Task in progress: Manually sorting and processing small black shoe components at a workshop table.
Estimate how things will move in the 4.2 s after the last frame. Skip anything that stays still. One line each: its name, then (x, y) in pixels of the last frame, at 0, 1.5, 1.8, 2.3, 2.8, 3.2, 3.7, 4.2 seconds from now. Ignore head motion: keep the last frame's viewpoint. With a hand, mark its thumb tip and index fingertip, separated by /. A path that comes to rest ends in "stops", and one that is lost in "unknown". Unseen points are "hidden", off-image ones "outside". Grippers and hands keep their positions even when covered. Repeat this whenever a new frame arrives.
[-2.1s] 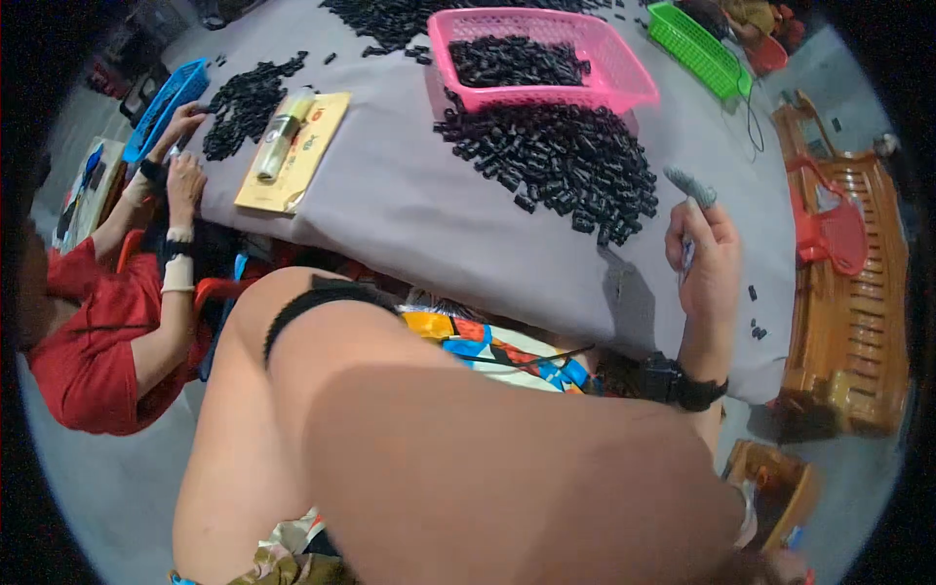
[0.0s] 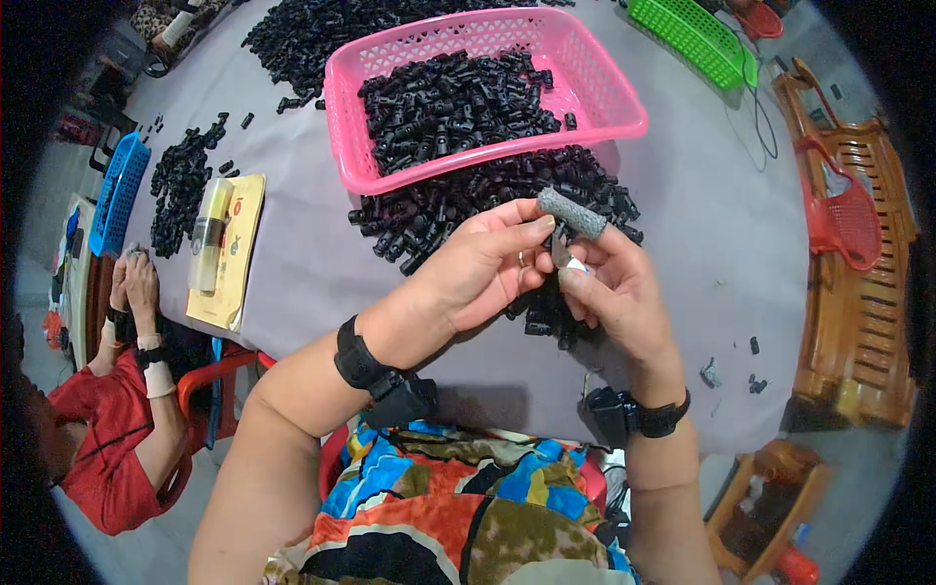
small trimming knife with white-wrapped handle: (573, 265) (580, 264) (578, 265) (579, 257) (605, 254) (599, 257) (575, 269) (577, 267)
small black plastic shoe component: (556, 231) (554, 236) (552, 238) (553, 238) (543, 215) (549, 213) (556, 229) (553, 235)
left hand: (542, 221)/(562, 214) (544, 221)/(564, 209) (542, 221)/(563, 208) (543, 223)/(565, 211) (527, 198)/(548, 192) (533, 201)/(553, 185) (543, 211)/(562, 189) (545, 217)/(570, 196)
right hand: (569, 274)/(560, 209) (572, 269)/(558, 215) (569, 276)/(555, 217) (569, 264)/(555, 213) (600, 240)/(586, 202) (592, 243)/(579, 204) (572, 273)/(557, 216) (571, 276)/(559, 218)

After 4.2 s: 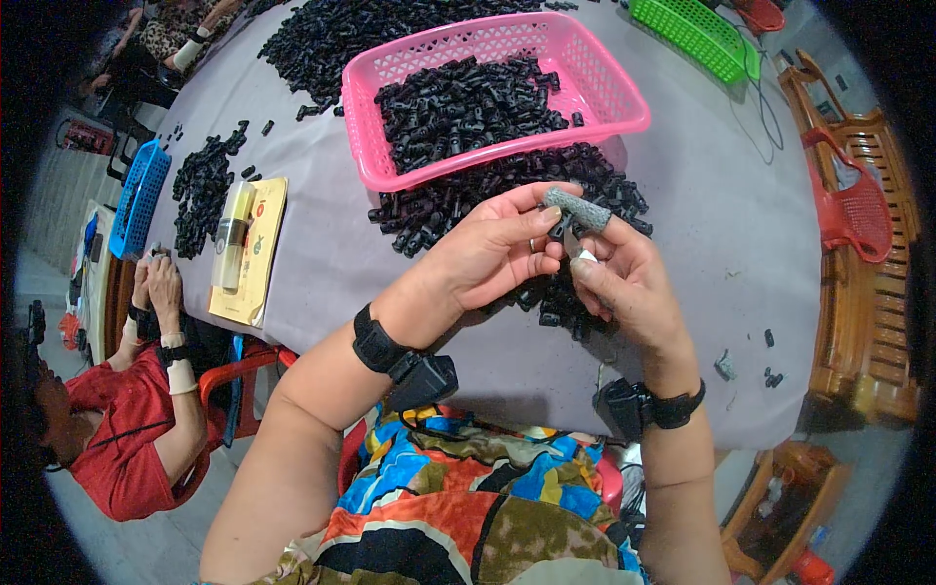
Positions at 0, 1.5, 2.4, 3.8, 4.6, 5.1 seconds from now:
small trimming knife with white-wrapped handle: (584, 256) (580, 256) (582, 255) (609, 247) (608, 232) (609, 231)
small black plastic shoe component: (560, 227) (557, 223) (557, 223) (521, 149) hidden hidden
left hand: (551, 209)/(575, 189) (550, 212)/(570, 186) (549, 214)/(572, 190) (506, 145)/(515, 117) (507, 416)/(514, 392) (504, 379)/(508, 355)
right hand: (578, 264)/(565, 211) (575, 258)/(558, 214) (576, 257)/(559, 211) (599, 232)/(583, 186) (597, 207)/(583, 202) (597, 211)/(581, 183)

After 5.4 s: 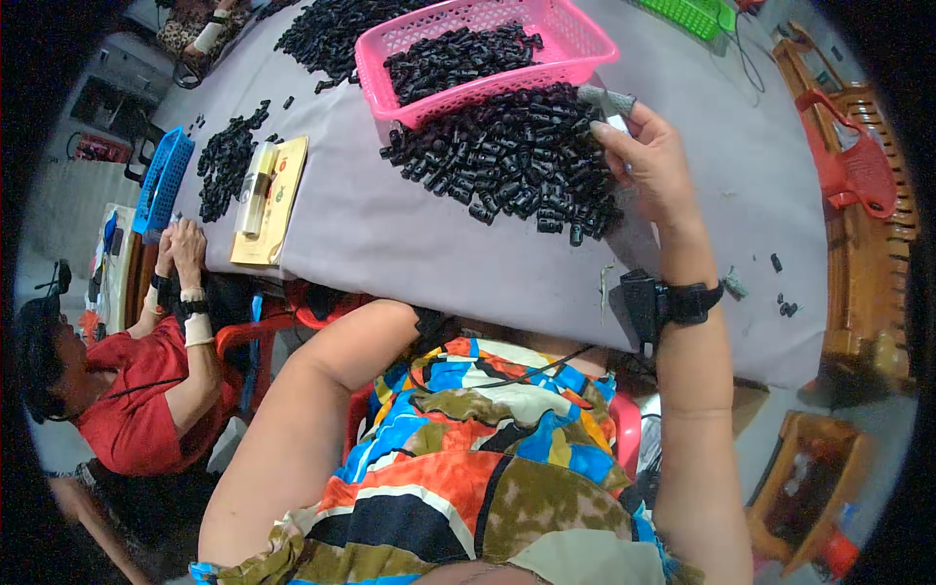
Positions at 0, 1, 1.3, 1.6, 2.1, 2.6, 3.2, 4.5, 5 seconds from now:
small trimming knife with white-wrapped handle: (608, 140) (648, 132) (622, 136) (621, 129) (611, 150) (572, 157) stops
small black plastic shoe component: hidden hidden hidden hidden (551, 117) (555, 140) stops
left hand: (505, 323)/(511, 303) (560, 254)/(561, 232) (554, 220)/(562, 210) (552, 231)/(558, 221) (542, 112)/(554, 103) (541, 125)/(559, 121) stops
right hand: (596, 123)/(592, 111) (632, 119)/(624, 107) (607, 130)/(603, 119) (602, 117)/(595, 109) (600, 130)/(582, 112) (566, 157)/(558, 119) (567, 163)/(557, 130) (564, 164)/(550, 135) (568, 156)/(551, 132)

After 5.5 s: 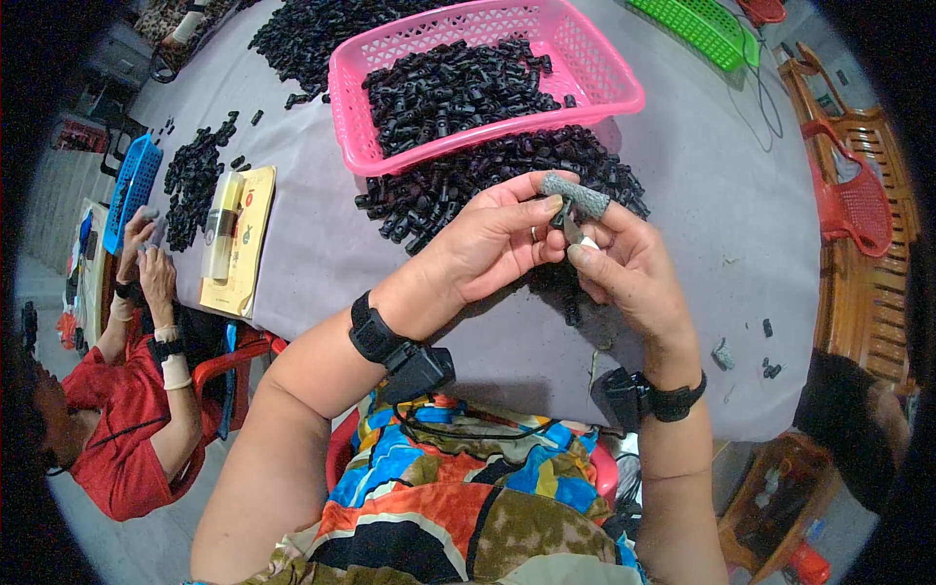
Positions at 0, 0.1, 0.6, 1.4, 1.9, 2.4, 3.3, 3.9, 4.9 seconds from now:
small trimming knife with white-wrapped handle: (586, 243) (590, 240) (592, 236) (626, 232) (628, 230) (658, 210) (623, 208) (582, 243) (589, 234)
small black plastic shoe component: (560, 214) (562, 216) (563, 219) (512, 137) hidden hidden hidden hidden hidden
small black plastic shoe component: hidden hidden hidden hidden hidden hidden (545, 174) (552, 199) (561, 216)
left hand: (551, 197)/(571, 179) (553, 198)/(575, 179) (556, 201)/(575, 181) (512, 142)/(516, 114) (444, 104)/(448, 59) (533, 190)/(549, 173) (539, 183)/(547, 164) (538, 185)/(561, 168) (550, 198)/(577, 179)
right hand: (579, 244)/(560, 196) (581, 243)/(562, 195) (581, 239)/(564, 193) (622, 205)/(605, 174) (622, 200)/(606, 175) (659, 181)/(653, 169) (609, 205)/(604, 186) (575, 254)/(568, 192) (575, 242)/(563, 193)

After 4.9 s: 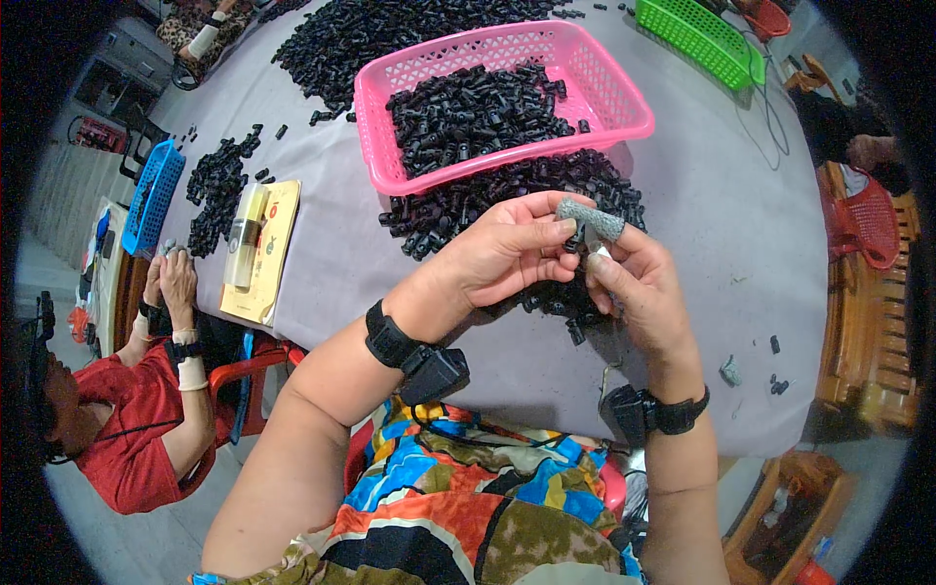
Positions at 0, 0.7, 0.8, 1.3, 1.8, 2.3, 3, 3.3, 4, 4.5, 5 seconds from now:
small trimming knife with white-wrapped handle: (601, 254) (596, 261) (599, 258) (605, 253) (620, 251) (616, 251) (593, 262) stops
small black plastic shoe component: (575, 237) (571, 235) (571, 236) (572, 230) (562, 215) (563, 214) (566, 223) (570, 230) stops
left hand: (565, 219)/(590, 201) (563, 217)/(592, 200) (563, 218)/(592, 200) (561, 219)/(589, 202) (549, 203)/(573, 195) (550, 204)/(573, 190) (554, 208)/(575, 196) (561, 214)/(583, 200) stops
right hand: (588, 262)/(577, 215) (587, 264)/(575, 213) (587, 263)/(575, 213) (595, 251)/(581, 220) (613, 238)/(602, 206) (608, 240)/(599, 206) (586, 268)/(575, 214) stops

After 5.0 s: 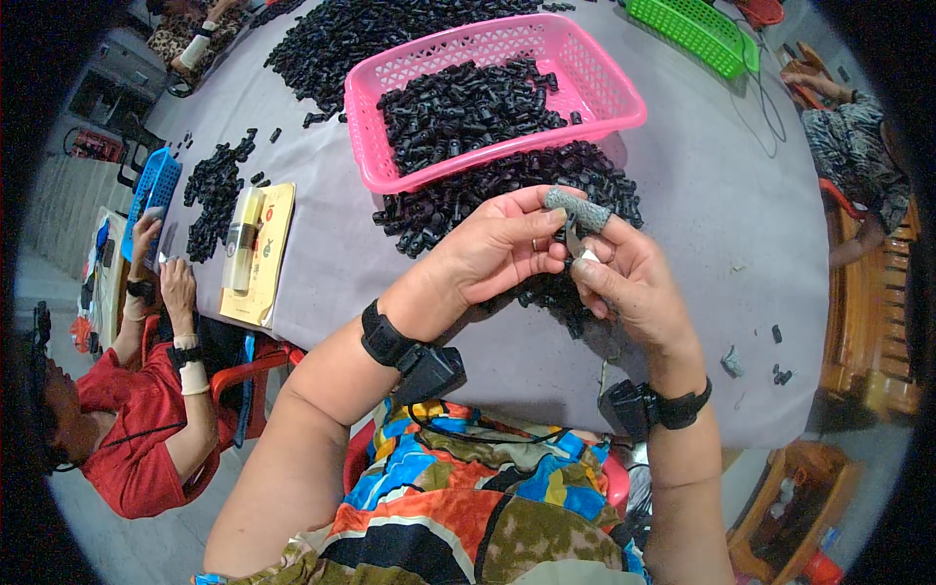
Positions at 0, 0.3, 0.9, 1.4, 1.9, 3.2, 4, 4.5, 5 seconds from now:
small trimming knife with white-wrapped handle: (586, 256) (592, 250) (585, 258) (584, 259) (587, 252) (661, 227) (628, 242) (662, 182) (600, 214)
right hand: (583, 261)/(563, 208) (579, 256)/(567, 205) (577, 262)/(563, 207) (578, 268)/(562, 214) (578, 256)/(563, 206) (649, 200)/(640, 167) (613, 242)/(607, 220) (647, 162)/(639, 141) (596, 216)/(583, 165)

